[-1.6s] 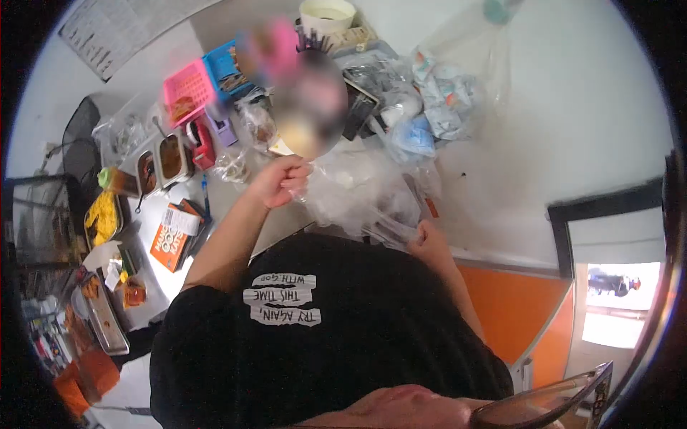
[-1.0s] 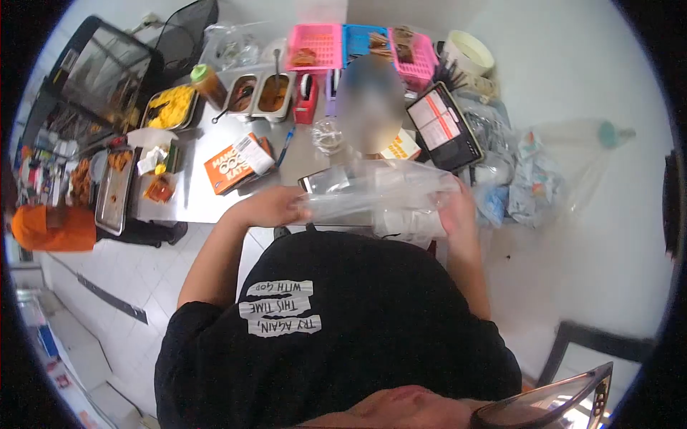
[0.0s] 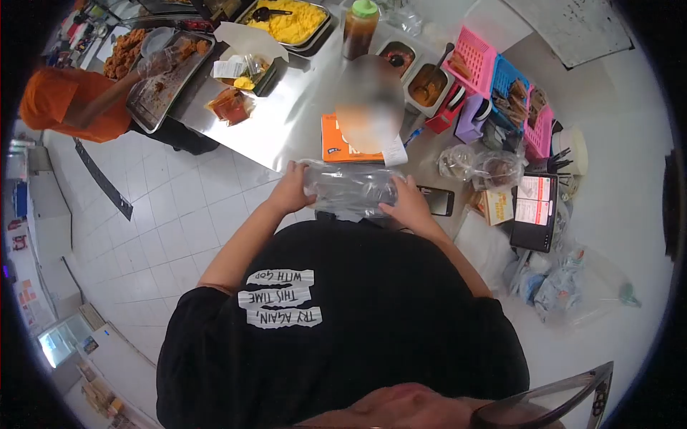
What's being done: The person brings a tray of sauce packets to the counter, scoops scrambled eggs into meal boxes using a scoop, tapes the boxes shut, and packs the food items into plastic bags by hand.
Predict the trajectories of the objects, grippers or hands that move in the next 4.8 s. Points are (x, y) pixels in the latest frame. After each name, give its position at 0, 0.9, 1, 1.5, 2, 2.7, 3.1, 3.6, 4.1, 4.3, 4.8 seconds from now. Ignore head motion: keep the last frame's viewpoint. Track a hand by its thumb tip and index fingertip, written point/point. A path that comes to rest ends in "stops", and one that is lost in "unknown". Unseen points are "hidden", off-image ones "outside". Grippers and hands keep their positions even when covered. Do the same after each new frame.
clear plastic carrier bag: (350, 190) (356, 167) (356, 167) (356, 167) (356, 167) (362, 157) (358, 155) (366, 147) (386, 139) (402, 132) (423, 145)
orange meal boxes with receipt: (360, 140) (360, 140) (362, 121) (358, 118) (363, 172) (358, 155) (368, 152) stops
left hand: (313, 193)/(308, 167) (321, 139)/(306, 124) (326, 105)/(324, 116) (329, 90)/(321, 119) (331, 155)/(322, 163) (320, 131)/(318, 131) (334, 116)/(336, 125) (324, 126)/(314, 121) (323, 126)/(328, 97) (324, 95)/(329, 78) (335, 124)/(358, 103)
right hand: (387, 203)/(395, 179) (417, 143)/(419, 139) (408, 115)/(399, 119) (400, 104)/(379, 114) (397, 162)/(401, 170) (407, 152)/(406, 152) (396, 136)/(392, 135) (408, 145)/(413, 142) (426, 172)/(424, 169) (447, 158)/(440, 148) (449, 164)/(436, 160)

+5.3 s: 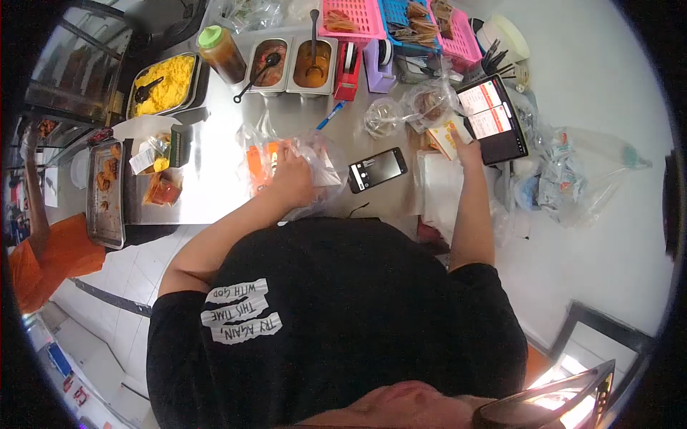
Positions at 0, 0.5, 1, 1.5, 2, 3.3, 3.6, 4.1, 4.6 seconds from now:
clear plastic carrier bag: (295, 166) (277, 170) (253, 182) (259, 180) (226, 193) (193, 233) (201, 229) (244, 195) (232, 220)
small white box with yellow lettering: (450, 136) (447, 139) (440, 133) (436, 128) (452, 177) (304, 169) (327, 146) (321, 176) (325, 163)
small white box with yellow lettering: hidden (432, 142) (426, 140) (424, 139) (435, 164) (262, 175) (274, 170) (258, 159) (266, 165)
left hand: (323, 186)/(318, 143) (285, 200)/(293, 190) (218, 180)/(218, 167) (225, 181)/(226, 168) (221, 193)/(210, 153) (235, 201)/(221, 156) (246, 203)/(237, 158) (272, 187)/(252, 159) (244, 205)/(233, 155)
right hand: (451, 133)/(464, 136) (458, 132)/(450, 135) (458, 131)/(445, 129) (452, 126)/(439, 123) (474, 178)/(452, 156) (312, 161)/(309, 145) (334, 137)/(337, 123) (332, 166)/(327, 160) (328, 166)/(342, 143)

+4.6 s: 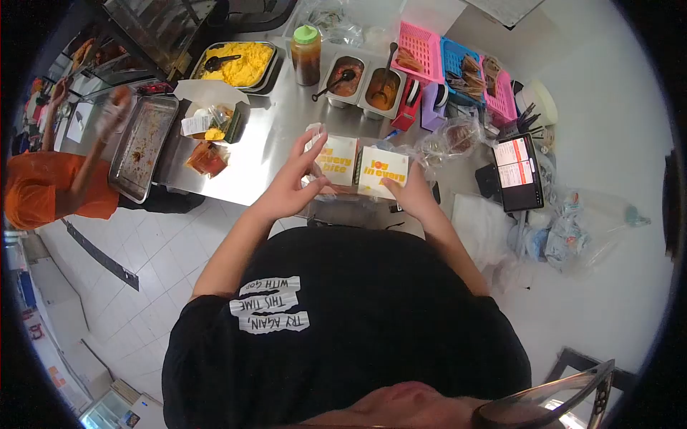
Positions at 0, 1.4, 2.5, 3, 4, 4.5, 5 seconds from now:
clear plastic carrier bag: (357, 172) (393, 160) (391, 157) (387, 156) (381, 151) stops
small white box with yellow lettering: (383, 174) (391, 160) stops
small clear plastic packet: hidden hidden hidden hidden (490, 122) (510, 110) (515, 124)
left hand: (320, 183)/(327, 136) (329, 163)/(337, 125) (328, 151)/(333, 118) (323, 148)/(327, 115) (321, 144)/(319, 113) (326, 140)/(321, 111) (326, 140)/(321, 109)
right hand: (389, 176)/(402, 161) (478, 178)/(477, 175) (505, 195)/(519, 184) (500, 195)/(514, 184) (487, 116)/(489, 116) (531, 99)/(525, 100) (520, 104)/(518, 110)

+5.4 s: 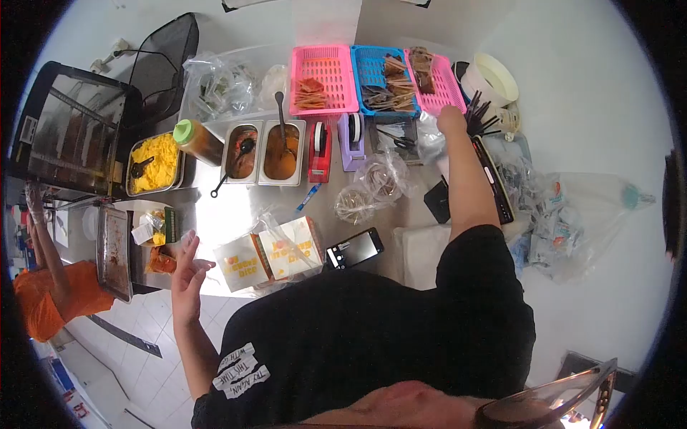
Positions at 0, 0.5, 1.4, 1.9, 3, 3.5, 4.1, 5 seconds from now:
clear plastic carrier bag: (266, 255) (266, 256) (232, 291) (214, 300) (218, 311) (224, 308) (233, 299) (232, 307)
small clear plastic packet: (432, 134) (436, 131) (228, 244) (229, 264) (226, 286) (233, 281) (227, 281) (237, 280)
left hand: (204, 272)/(198, 239) (205, 276)/(195, 243) (190, 299)/(179, 268) (190, 322)/(177, 288) (195, 324)/(188, 291) (197, 325)/(190, 289) (204, 323)/(195, 286) (204, 323)/(195, 289)
right hand: (444, 116)/(445, 115) (455, 110)/(456, 109) (249, 259)/(238, 244) (219, 274)/(222, 273) (245, 294)/(228, 275) (257, 306)/(241, 277) (234, 296)/(225, 284) (259, 296)/(240, 282)

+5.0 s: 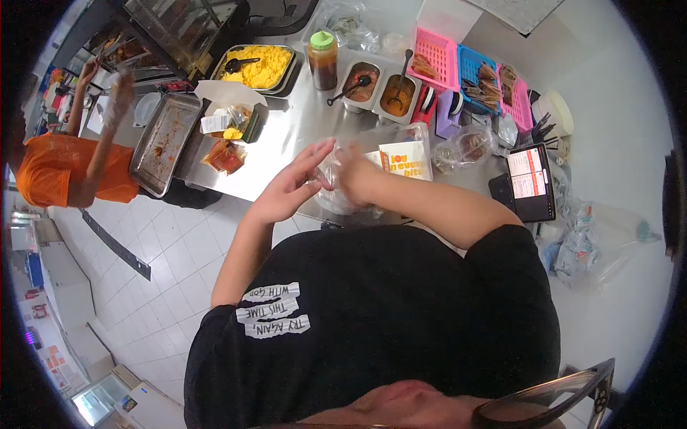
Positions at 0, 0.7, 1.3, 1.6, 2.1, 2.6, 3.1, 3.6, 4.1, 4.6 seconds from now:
clear plastic carrier bag: (370, 175) (364, 180) (379, 171) (404, 168) (419, 155) (418, 158) (411, 158) (386, 163) (376, 163) (375, 165)
black straws: hidden hidden hidden hidden hidden (547, 142) (575, 135) hidden hidden hidden
left hand: (320, 189)/(335, 146) (318, 191)/(333, 146) (326, 188)/(347, 141) (345, 174)/(353, 123) (371, 149)/(359, 115) (364, 150)/(354, 114) (352, 159)/(356, 118) (345, 153)/(350, 108) (324, 162)/(336, 120) (368, 111)/(377, 101)
right hand: (354, 202)/(334, 185) (366, 198)/(328, 171) (387, 188)/(379, 144) (434, 190)/(425, 141) (551, 145)/(550, 144) (551, 141)/(551, 143) (592, 137)/(591, 137) (369, 143)/(362, 133) (430, 154)/(438, 147) (367, 160)/(364, 144)

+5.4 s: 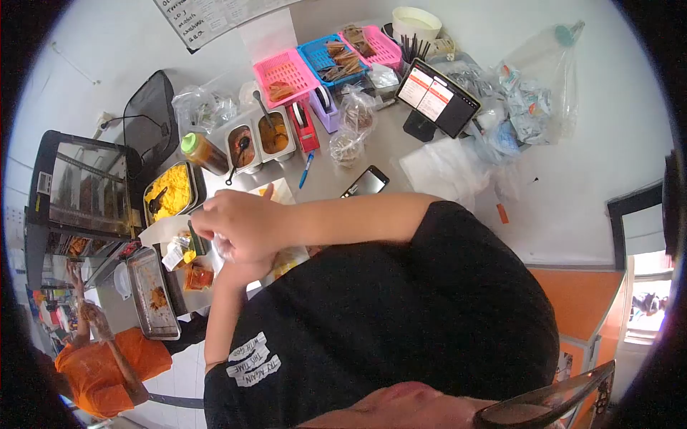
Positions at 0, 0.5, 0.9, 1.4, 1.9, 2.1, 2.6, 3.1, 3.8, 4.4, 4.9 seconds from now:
clear plastic carrier bag: (274, 241) (233, 227) (234, 184) (284, 230) (286, 231) (288, 228) (288, 227) (280, 238) (277, 253) (285, 240) (283, 242)
orange meal boxes with receipt: hidden (280, 214) (266, 172) (312, 233) (312, 233) (312, 233) hidden hidden hidden hidden hidden
small white box with yellow lettering: (275, 196) (229, 189) (262, 207) (291, 222) stops
small white box with yellow lettering: (288, 263) (255, 250) (258, 257) (262, 265) (265, 271) stops
dark drink cup in clear bag: (357, 116) (357, 116) (357, 116) (357, 116) (357, 116) (356, 114) (352, 121) (324, 106) (242, 231) (254, 227) (253, 231)
left hand: (275, 246)/(273, 223) (194, 218)/(217, 213) (153, 193)/(173, 199) (264, 229)/(264, 235) (277, 237)/(271, 240) (277, 235)/(269, 236) (281, 233)/(272, 225) (278, 242)/(271, 230) (271, 247)/(261, 238) (286, 249)/(281, 241) (292, 246)/(280, 236)
right hand: (222, 243)/(213, 233) (318, 186)/(314, 165) (303, 207)/(291, 119) (375, 129)/(378, 122) (363, 89)/(362, 83) (349, 89)/(351, 88) (371, 88)/(372, 86) (315, 36)/(312, 31) (247, 222)/(240, 219) (286, 232)/(281, 230) (355, 80)/(352, 77)

